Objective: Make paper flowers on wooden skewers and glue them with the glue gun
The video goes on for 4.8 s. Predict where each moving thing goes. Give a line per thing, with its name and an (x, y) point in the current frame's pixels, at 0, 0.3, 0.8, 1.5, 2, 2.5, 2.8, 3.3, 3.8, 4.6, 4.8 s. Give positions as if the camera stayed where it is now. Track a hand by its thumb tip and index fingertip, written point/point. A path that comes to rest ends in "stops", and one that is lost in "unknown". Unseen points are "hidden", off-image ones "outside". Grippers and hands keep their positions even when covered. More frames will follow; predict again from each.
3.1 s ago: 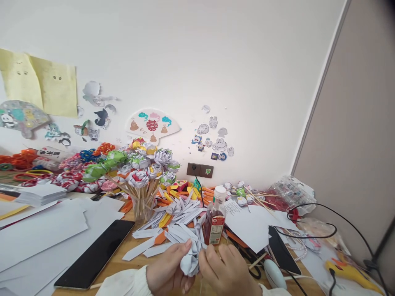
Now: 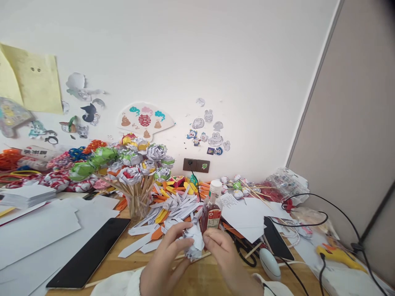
white paper flower: (194, 243) (191, 245) (191, 243) (188, 234) (189, 235) (184, 241) (184, 232) (184, 220) (197, 222) (204, 221) (203, 222)
left hand: (187, 256)/(193, 241) (189, 234)/(197, 230) (190, 254)/(193, 236) (189, 243)/(190, 225) (190, 244)/(190, 221) (191, 251)/(190, 223) (196, 250)/(195, 245) (190, 233)/(188, 245) (197, 228)/(189, 247) (202, 235)/(201, 244) (199, 234)/(196, 245)
right hand: (202, 235)/(208, 253) (204, 245)/(201, 256) (201, 237)/(207, 256) (200, 243)/(198, 233) (201, 240)/(199, 247) (195, 249)/(196, 257) (198, 242)/(196, 258) (189, 247)/(182, 262) (201, 240)/(208, 210) (209, 227)/(208, 207) (207, 230)/(206, 207)

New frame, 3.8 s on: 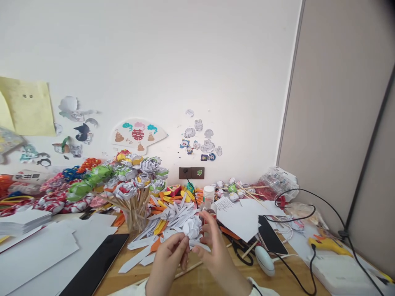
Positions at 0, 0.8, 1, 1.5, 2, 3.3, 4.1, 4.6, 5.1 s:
white paper flower: (192, 228) (200, 226) (198, 228) (198, 227) (203, 223) (182, 230) (177, 236) (181, 237) (177, 239)
yellow glue gun: (328, 245) (328, 245) (328, 245) (328, 245) (328, 245) (328, 245) (328, 245) (335, 234) (344, 222)
small plastic bag with yellowish contents: (301, 211) (301, 211) (301, 211) (301, 211) (301, 211) (301, 211) (301, 211) (301, 211) (366, 243)
left hand: (192, 234)/(187, 253) (198, 240)/(198, 249) (195, 239)/(193, 251) (190, 238)/(191, 245) (191, 240)/(195, 243) (184, 233)/(187, 223) (184, 238)/(180, 224) (188, 242)/(184, 227) (184, 240)/(183, 228)
right hand: (196, 245)/(203, 215) (204, 232)/(202, 213) (202, 235)/(201, 213) (193, 243)/(198, 212) (199, 235)/(203, 208) (192, 237)/(189, 243) (261, 217)/(257, 219) (305, 212)/(310, 209) (318, 212)/(339, 215)

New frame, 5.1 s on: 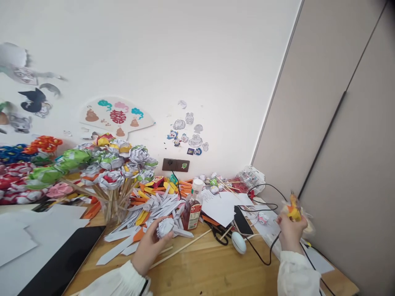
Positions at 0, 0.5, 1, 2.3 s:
white paper flower: (165, 228) (167, 229) (167, 230) (164, 250)
yellow glue gun: (294, 210) (259, 200) (242, 224) (200, 240)
small plastic bag with yellowish contents: (305, 224) (332, 251) (332, 251) hidden
left hand: (174, 228)/(170, 217) (174, 229)/(169, 219) (174, 233)/(169, 222) (168, 260)/(168, 241)
right hand: (280, 203)/(292, 205) (247, 196)/(249, 199) (231, 237)/(234, 230) (197, 244)/(195, 241)

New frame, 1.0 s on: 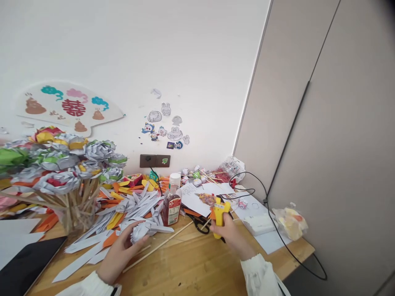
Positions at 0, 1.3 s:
white paper flower: (141, 232) (137, 254)
yellow glue gun: (218, 214) (178, 236)
left hand: (148, 234)/(144, 223) (141, 263)/(142, 243)
right hand: (209, 227)/(212, 220) (172, 241)/(172, 238)

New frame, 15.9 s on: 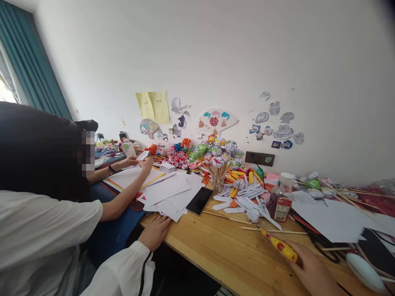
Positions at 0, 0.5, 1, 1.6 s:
loose stack of white paper sheets: (169, 193) hidden hidden (186, 182)

